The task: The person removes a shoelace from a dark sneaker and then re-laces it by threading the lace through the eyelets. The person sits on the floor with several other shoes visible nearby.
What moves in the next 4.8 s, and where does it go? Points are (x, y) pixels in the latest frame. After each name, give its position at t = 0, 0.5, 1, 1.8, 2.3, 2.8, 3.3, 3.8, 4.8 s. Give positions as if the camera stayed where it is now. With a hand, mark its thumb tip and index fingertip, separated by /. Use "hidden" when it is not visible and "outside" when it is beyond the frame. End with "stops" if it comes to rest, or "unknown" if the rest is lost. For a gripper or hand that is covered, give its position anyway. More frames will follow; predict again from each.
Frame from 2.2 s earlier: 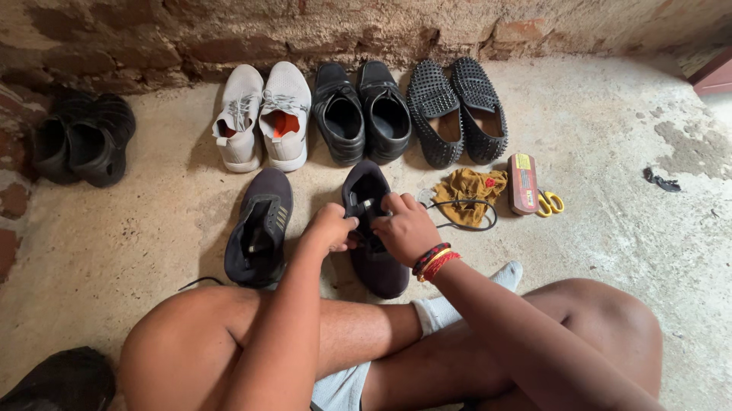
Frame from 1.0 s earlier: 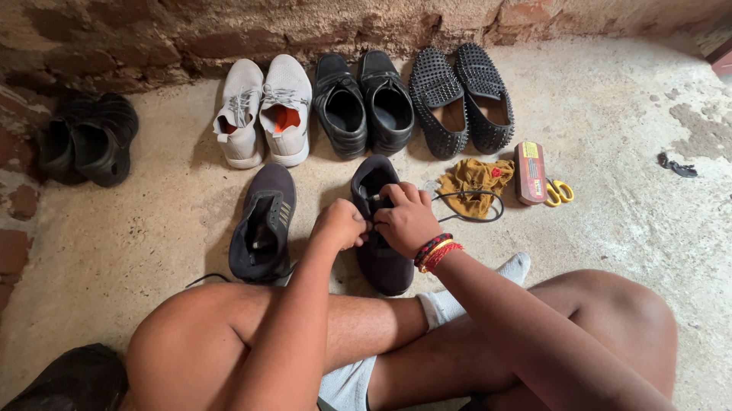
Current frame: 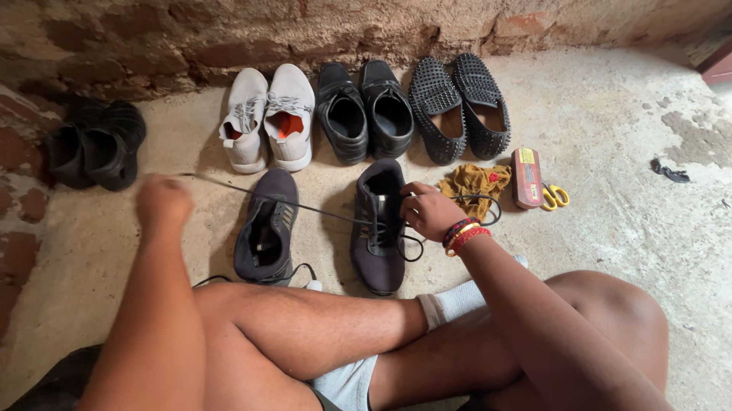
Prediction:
black shoelace: (357, 221) (377, 237) (372, 234) (387, 231) (402, 220) (399, 221) (382, 221) (376, 229) (369, 227)
left hand: (180, 182)/(176, 181) (371, 237)/(360, 230) (358, 225)/(354, 226) (353, 200)/(348, 182) (370, 215)/(360, 205) (365, 203)/(362, 205) (354, 211)/(348, 184) (355, 213)/(354, 213) (357, 212)/(356, 215)
right hand: (408, 215)/(405, 216) (403, 218)/(399, 217) (407, 222)/(401, 218) (414, 237)/(415, 229) (589, 104)/(586, 122) (627, 106)/(647, 75) (407, 216)/(400, 212) (392, 215)/(387, 211) (379, 210)/(380, 206)

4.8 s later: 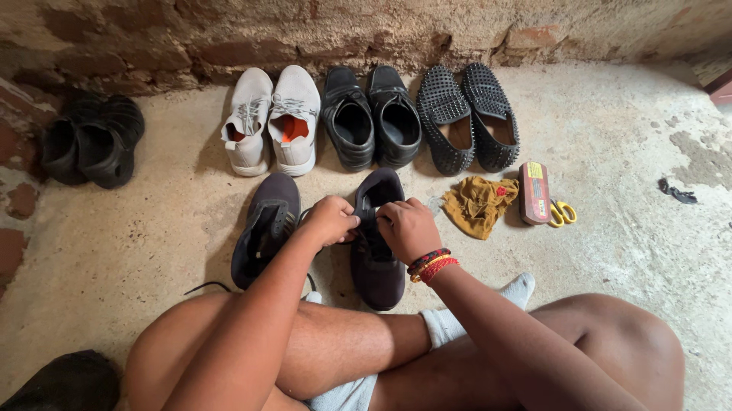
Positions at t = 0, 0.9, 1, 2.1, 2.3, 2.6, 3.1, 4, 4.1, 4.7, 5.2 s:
black shoelace: (369, 237) (364, 237) (363, 236) (346, 226) (347, 221) (345, 229) (360, 230) (359, 235) (356, 229) (368, 231) (373, 197)
left hand: (358, 221)/(355, 223) (359, 222)/(355, 222) (359, 222)/(354, 224) (288, 201)/(287, 207) (190, 165)/(194, 160) (225, 165)/(208, 157) (354, 232)/(350, 229) (344, 233)/(341, 240) (333, 210)/(331, 220) (370, 207)/(370, 216) (291, 171)/(315, 134)
right hand: (380, 220)/(382, 216) (373, 234)/(370, 231) (373, 234)/(370, 230) (399, 228)/(392, 228) (410, 225)/(397, 226) (413, 223)/(398, 222) (412, 223)/(399, 222) (408, 225)/(395, 223) (408, 225)/(396, 223) (377, 227)/(369, 185) (381, 206)/(368, 215)

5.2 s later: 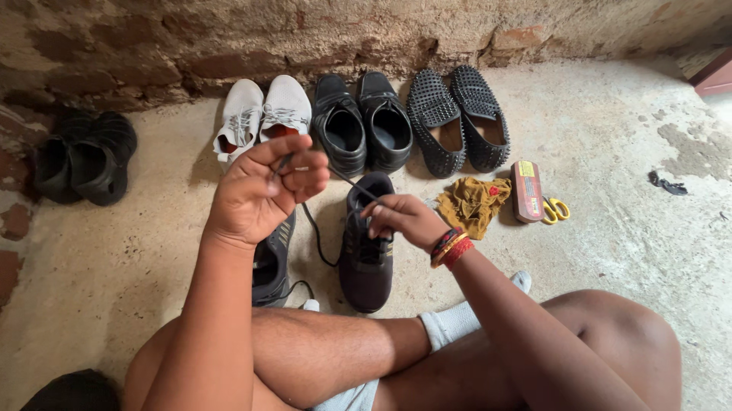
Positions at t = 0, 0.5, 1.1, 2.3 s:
black shoelace: (367, 202) (346, 227) (388, 230) (389, 229)
left hand: (283, 181)/(305, 143) (251, 143)/(265, 158) (379, 216)/(379, 221) (381, 221)/(387, 217)
right hand: (376, 211)/(364, 220) (398, 194)/(407, 208) (399, 220)/(399, 231) (398, 233)/(403, 229)

